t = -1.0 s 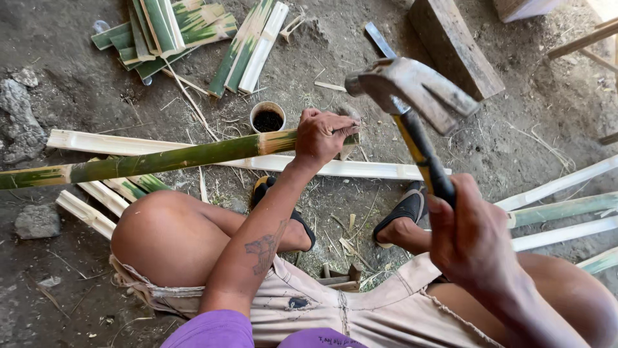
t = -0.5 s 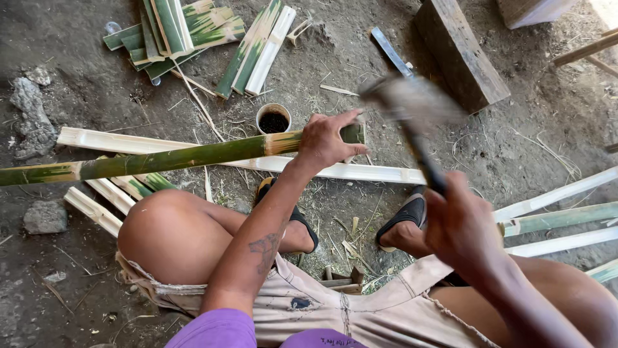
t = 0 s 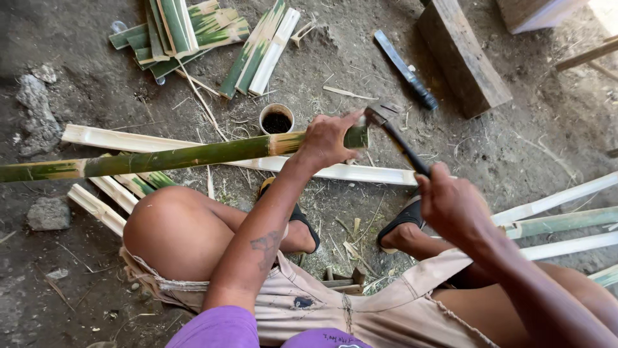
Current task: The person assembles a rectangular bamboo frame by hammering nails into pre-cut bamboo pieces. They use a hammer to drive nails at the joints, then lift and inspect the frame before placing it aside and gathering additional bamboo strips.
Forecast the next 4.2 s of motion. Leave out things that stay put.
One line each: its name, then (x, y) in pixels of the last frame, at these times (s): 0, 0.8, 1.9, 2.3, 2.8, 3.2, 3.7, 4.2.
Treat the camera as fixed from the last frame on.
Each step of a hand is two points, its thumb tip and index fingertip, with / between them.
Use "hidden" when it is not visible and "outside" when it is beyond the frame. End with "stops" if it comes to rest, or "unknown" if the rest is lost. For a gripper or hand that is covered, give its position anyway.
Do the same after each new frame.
claw hammer with black and yellow handle: (396, 138) (398, 133) (367, 170) (365, 138) (406, 134) (423, 124) (413, 131) (391, 136)
long green bamboo frame piece: (182, 158) (186, 152) (185, 152) (185, 152) (185, 148) (189, 147) (185, 148) (185, 150)
left hand: (364, 159)/(363, 107) (361, 159)/(353, 102) (275, 130)/(275, 127) (304, 88)/(302, 81) (360, 118)/(356, 117) (363, 122)/(358, 121) (366, 123)/(360, 124) (367, 126)/(363, 125)
right hand: (419, 177)/(433, 184) (419, 176)/(432, 185) (378, 195)/(384, 195) (374, 172)/(380, 181) (424, 188)/(416, 192) (437, 192)/(435, 188) (417, 177)/(430, 179) (415, 179)/(431, 188)

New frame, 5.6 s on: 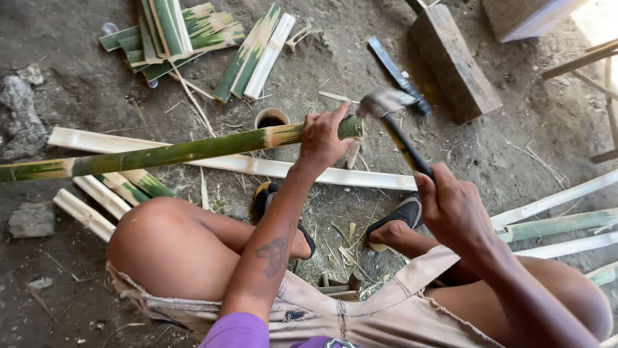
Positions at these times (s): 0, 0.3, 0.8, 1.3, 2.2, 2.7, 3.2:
claw hammer with black and yellow handle: (398, 133) (389, 148) (323, 214) (316, 254) stops
long green bamboo frame piece: (177, 153) (174, 155) (173, 152) (237, 132) (477, 163) (451, 156) (415, 144)
left hand: (355, 145)/(347, 101) (353, 142)/(347, 100) (251, 159)/(255, 119) (170, 170)/(165, 123) (323, 162)/(327, 143) (347, 147)/(347, 129) (257, 102)/(244, 92)
right hand: (419, 176)/(430, 185) (413, 184)/(429, 191) (326, 190)/(322, 177) (360, 118)/(355, 116) (533, 159)/(543, 162) (366, 151)/(365, 137) (370, 145)/(372, 143)

